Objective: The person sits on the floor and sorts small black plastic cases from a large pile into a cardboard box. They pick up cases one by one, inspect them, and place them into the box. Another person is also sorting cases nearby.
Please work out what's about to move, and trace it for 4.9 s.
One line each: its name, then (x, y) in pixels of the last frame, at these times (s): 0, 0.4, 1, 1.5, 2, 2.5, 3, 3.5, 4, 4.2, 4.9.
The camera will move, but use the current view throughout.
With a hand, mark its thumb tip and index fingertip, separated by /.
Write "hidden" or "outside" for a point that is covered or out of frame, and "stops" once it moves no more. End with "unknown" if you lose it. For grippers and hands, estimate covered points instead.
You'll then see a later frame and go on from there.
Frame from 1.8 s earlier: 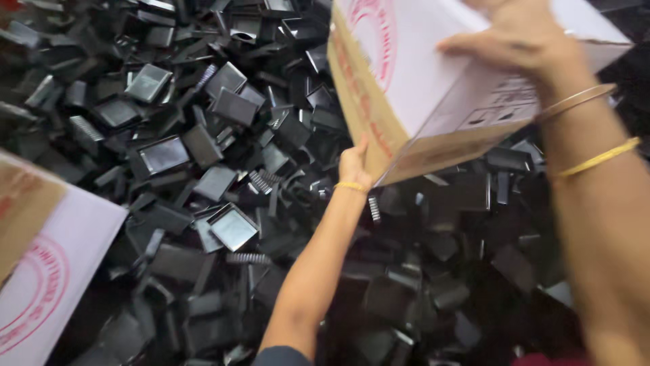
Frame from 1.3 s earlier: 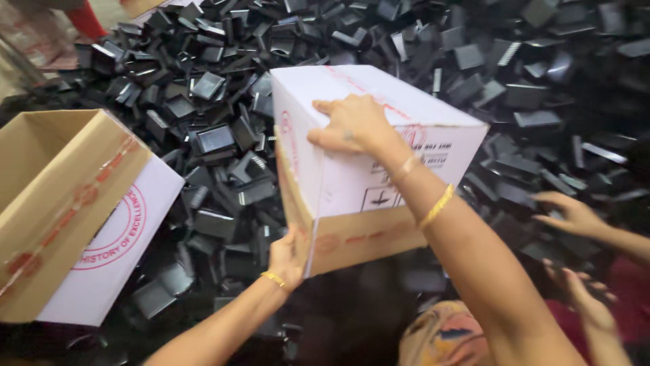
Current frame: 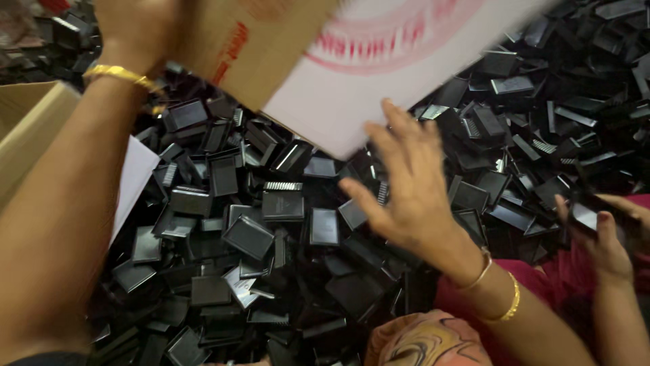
open cardboard box: hidden (363, 93) (366, 101) (364, 129) stops
black plastic case: hidden hidden hidden hidden (378, 215) (366, 231) (361, 234) (378, 199) (312, 125) stops
right hand: (344, 180)/(377, 109) (414, 144)/(415, 114) (419, 143)/(416, 123) (373, 214)/(357, 199) (365, 226)/(373, 203) (367, 232)/(371, 199) (368, 246)/(362, 206) (406, 224)/(418, 189) (364, 260)/(337, 238) (366, 273)/(347, 240) (382, 247)/(385, 226)

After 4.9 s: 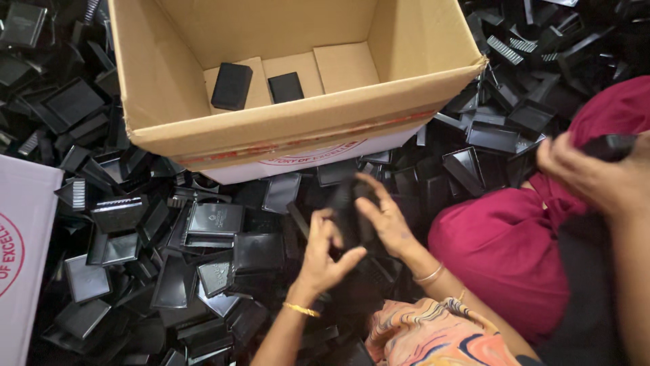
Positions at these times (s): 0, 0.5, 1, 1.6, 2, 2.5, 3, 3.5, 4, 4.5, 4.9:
black plastic case: (351, 211) (346, 211) (344, 207) (369, 226) (202, 36) (233, 96) hidden hidden hidden hidden hidden
black plastic case: hidden hidden hidden hidden hidden (373, 198) (344, 210) (343, 212) (330, 120) (230, 88) (230, 88)
black plastic case: hidden hidden hidden hidden hidden hidden hidden hidden (374, 238) (392, 216) (369, 207)
left hand: (360, 245)/(341, 229) (351, 249)/(334, 207) (351, 247)/(331, 209) (355, 249)/(346, 217) (261, 145)/(250, 121) (311, 227)/(297, 200) (345, 235)/(329, 201) (358, 254)/(338, 211) (274, 161)/(277, 132) (358, 195)/(348, 172) (367, 247)/(359, 203)
right hand: (361, 207)/(359, 182) (361, 206)/(355, 175) (360, 228)/(357, 183) (402, 183)/(377, 194) (368, 180)/(372, 156) (368, 207)/(380, 182) (354, 221)/(352, 178) (356, 232)/(352, 178) (372, 216)/(379, 169) (405, 239)/(394, 194) (387, 230)/(395, 162)

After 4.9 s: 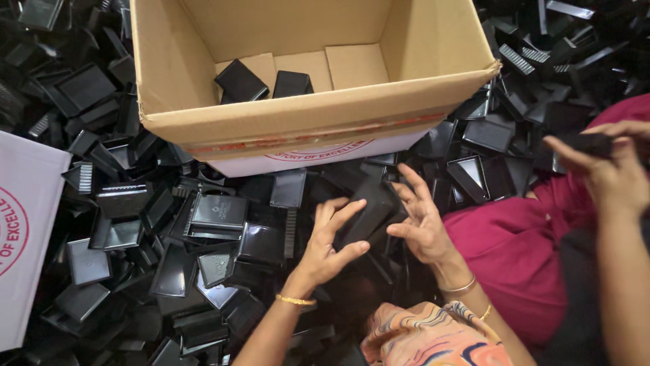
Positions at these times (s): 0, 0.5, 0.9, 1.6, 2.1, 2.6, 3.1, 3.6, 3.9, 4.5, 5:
black plastic case: (371, 208) (366, 215) (343, 197) (251, 73) hidden hidden hidden hidden hidden hidden hidden
black plastic case: hidden hidden hidden (369, 197) (382, 190) (365, 221) (364, 222) (367, 223) (373, 230) hidden hidden
left hand: (366, 249)/(361, 204) (363, 248)/(350, 206) (321, 213)/(311, 186) (339, 251)/(336, 220) (341, 247)/(346, 222) (348, 251)/(351, 226) (365, 245)/(354, 209) (370, 255)/(374, 223) (384, 264)/(364, 213) (249, 136)/(219, 118) (252, 213)/(247, 204)
right hand: (387, 233)/(399, 166) (386, 212)/(384, 174) (361, 222)/(371, 186) (380, 207)/(385, 186) (404, 212)/(395, 182) (378, 193)/(372, 193) (520, 165)/(507, 150) (541, 179)/(531, 161) (549, 177)/(534, 165) (333, 227)/(345, 205) (352, 215)/(356, 196)

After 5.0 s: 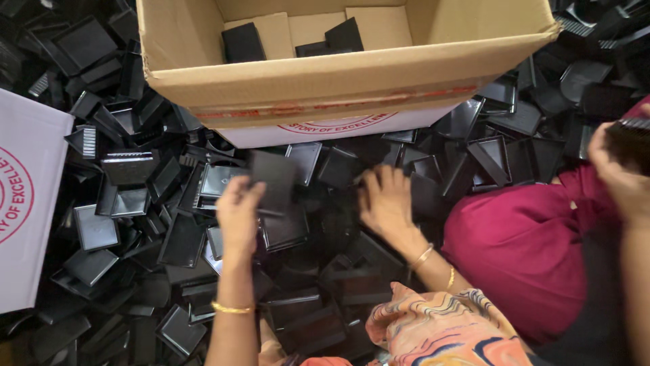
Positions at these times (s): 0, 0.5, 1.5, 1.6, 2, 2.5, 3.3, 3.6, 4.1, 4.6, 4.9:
black plastic case: (272, 181) (277, 183) (356, 201) (356, 199) (360, 187) (275, 8) hidden hidden hidden hidden hidden
black plastic case: hidden hidden hidden hidden hidden hidden (433, 171) (450, 182) (382, 182) (349, 175) (347, 182)
left hand: (262, 186)/(257, 176) (273, 195)/(265, 164) (364, 231)/(343, 183) (372, 236)/(344, 183) (353, 221)/(337, 180) (265, 80)/(248, 21) (364, 183)/(365, 159) (380, 208)/(380, 191) (376, 198)/(354, 158) (365, 202)/(330, 157) (361, 220)/(321, 181)
right hand: (364, 193)/(369, 173) (382, 171)/(389, 170) (367, 220)/(362, 178) (374, 193)/(369, 160) (384, 186)/(376, 154) (401, 178)/(416, 131) (442, 162)/(459, 135) (454, 162)/(447, 135) (400, 178)/(388, 143) (377, 184)/(373, 132) (372, 195)/(371, 136)

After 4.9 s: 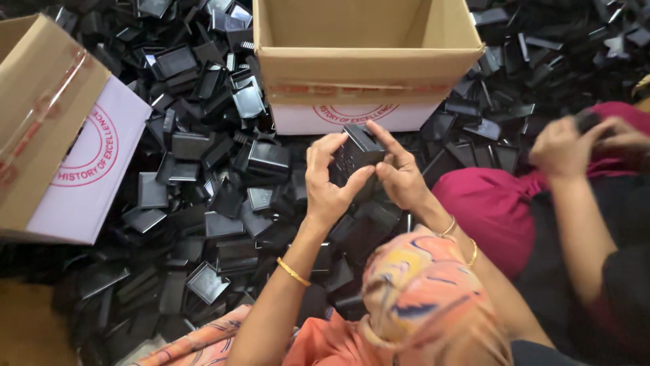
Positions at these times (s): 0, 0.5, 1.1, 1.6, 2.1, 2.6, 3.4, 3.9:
black plastic case: (357, 153) (377, 153) (310, 51) stops
black plastic case: hidden hidden hidden hidden (371, 177) (362, 186) (360, 192) (349, 194)
left hand: (368, 170)/(343, 138) (365, 176)/(356, 151) (339, 152)/(341, 145) (320, 199)/(308, 173) (284, 192)/(285, 161) (366, 209)/(357, 183) (293, 190)/(283, 171) (352, 202)/(335, 180)
right hand: (375, 165)/(374, 128) (416, 133)/(393, 139) (342, 193)/(358, 187) (351, 215)/(351, 182) (368, 195)/(375, 155) (368, 185)/(376, 154) (376, 176)/(364, 166) (361, 184)/(352, 170)

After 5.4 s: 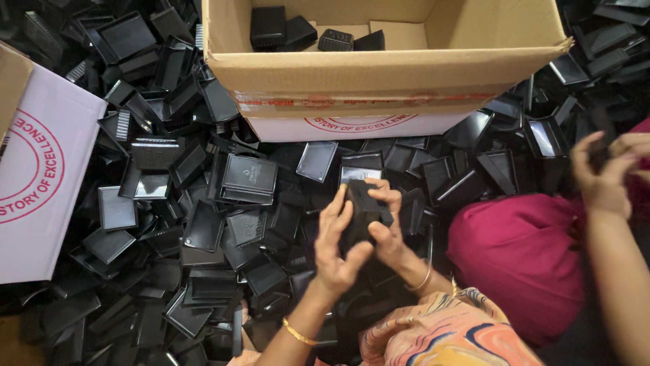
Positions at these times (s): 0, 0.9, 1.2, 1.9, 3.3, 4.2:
black plastic case: (363, 213) (373, 195) hidden hidden hidden hidden
black plastic case: hidden hidden (418, 186) (379, 204) (386, 193) (335, 10)
left hand: (372, 249)/(347, 204) (345, 213)/(339, 186) (307, 121)/(298, 112) (343, 190)/(319, 160) (363, 218)/(364, 197) (338, 197)/(355, 165)
right hand: (373, 227)/(372, 193) (421, 190)/(416, 157) (463, 162)/(425, 151) (410, 178)/(387, 166) (434, 180)/(399, 161) (382, 218)/(371, 197)

